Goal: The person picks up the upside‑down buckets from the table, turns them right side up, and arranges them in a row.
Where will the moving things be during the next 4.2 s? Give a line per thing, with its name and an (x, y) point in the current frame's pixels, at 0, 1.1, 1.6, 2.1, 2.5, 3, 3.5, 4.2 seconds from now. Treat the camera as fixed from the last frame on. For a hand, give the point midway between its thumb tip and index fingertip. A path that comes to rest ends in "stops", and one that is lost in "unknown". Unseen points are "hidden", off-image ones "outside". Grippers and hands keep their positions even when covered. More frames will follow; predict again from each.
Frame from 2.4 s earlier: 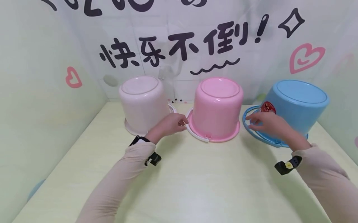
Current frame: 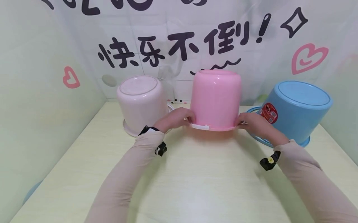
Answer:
left hand: (187, 125) (185, 103) (185, 93) (185, 89) (186, 87) (187, 84) (185, 77) (182, 75)
right hand: (231, 127) (237, 100) (236, 87) (235, 82) (234, 80) (232, 77) stops

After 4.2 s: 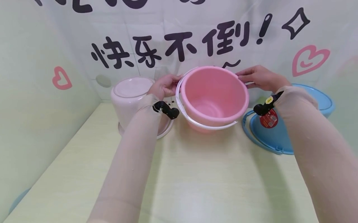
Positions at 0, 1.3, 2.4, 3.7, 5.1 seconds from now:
left hand: (180, 76) (176, 84) (178, 91) (165, 92) (128, 120)
right hand: (231, 76) (231, 80) (237, 82) (209, 105) (163, 133)

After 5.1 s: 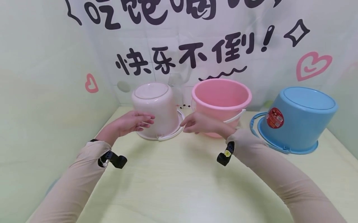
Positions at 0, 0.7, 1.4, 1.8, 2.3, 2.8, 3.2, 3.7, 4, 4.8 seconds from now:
pale pinkish-white bucket: (157, 111) (157, 111) (157, 111) (156, 111) (156, 111) (157, 108) (156, 104) (156, 101) (155, 98) (152, 98)
left hand: (147, 118) (140, 126) (139, 134) (139, 137) (140, 137) (140, 133) (137, 128) (134, 124) (133, 121) (126, 105)
right hand: (177, 129) (171, 127) (171, 131) (172, 134) (172, 134) (172, 129) (171, 126) (170, 125) (170, 121) (168, 110)

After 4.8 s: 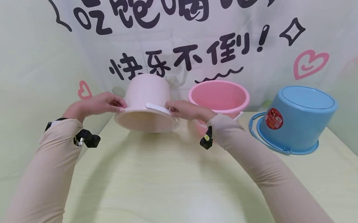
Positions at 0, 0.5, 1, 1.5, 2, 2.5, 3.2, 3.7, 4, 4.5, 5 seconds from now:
pale pinkish-white bucket: (147, 103) (150, 107) (146, 114) (144, 119) (142, 119) (143, 115) (144, 110) (148, 109) stops
left hand: (120, 112) (124, 102) (125, 95) (127, 91) (125, 90) (125, 86) (129, 84) (131, 84) (133, 84) stops
right hand: (164, 114) (167, 108) (165, 103) (165, 102) (164, 98) (164, 93) (166, 91) (167, 89) (168, 89) (169, 90) (171, 93)

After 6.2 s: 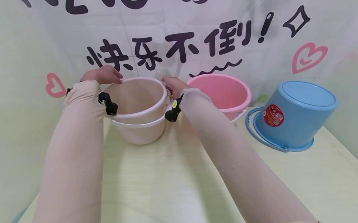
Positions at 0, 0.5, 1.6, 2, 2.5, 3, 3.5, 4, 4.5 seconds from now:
left hand: (117, 79) (114, 77) (166, 58) (207, 73) (250, 101) (279, 133) (274, 143) (270, 143) (264, 144)
right hand: (156, 86) (154, 85) (203, 50) (236, 57) (273, 78) (304, 102) (314, 124) (313, 138) (305, 146)

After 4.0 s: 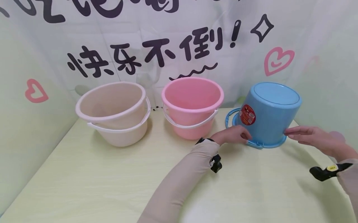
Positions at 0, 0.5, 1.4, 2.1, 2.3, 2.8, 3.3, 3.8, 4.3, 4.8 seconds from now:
blue bucket with red sticker: (268, 115) (268, 115) (268, 114) (268, 115) (267, 114) (266, 111) (267, 107) (267, 101) (269, 92) (272, 102)
left hand: (244, 140) (239, 142) (241, 141) (239, 140) (239, 139) (239, 136) (244, 131) (246, 123) (251, 113) (250, 105)
right hand: (282, 135) (277, 143) (276, 144) (277, 144) (277, 144) (279, 141) (282, 135) (293, 128) (300, 112) (296, 97)

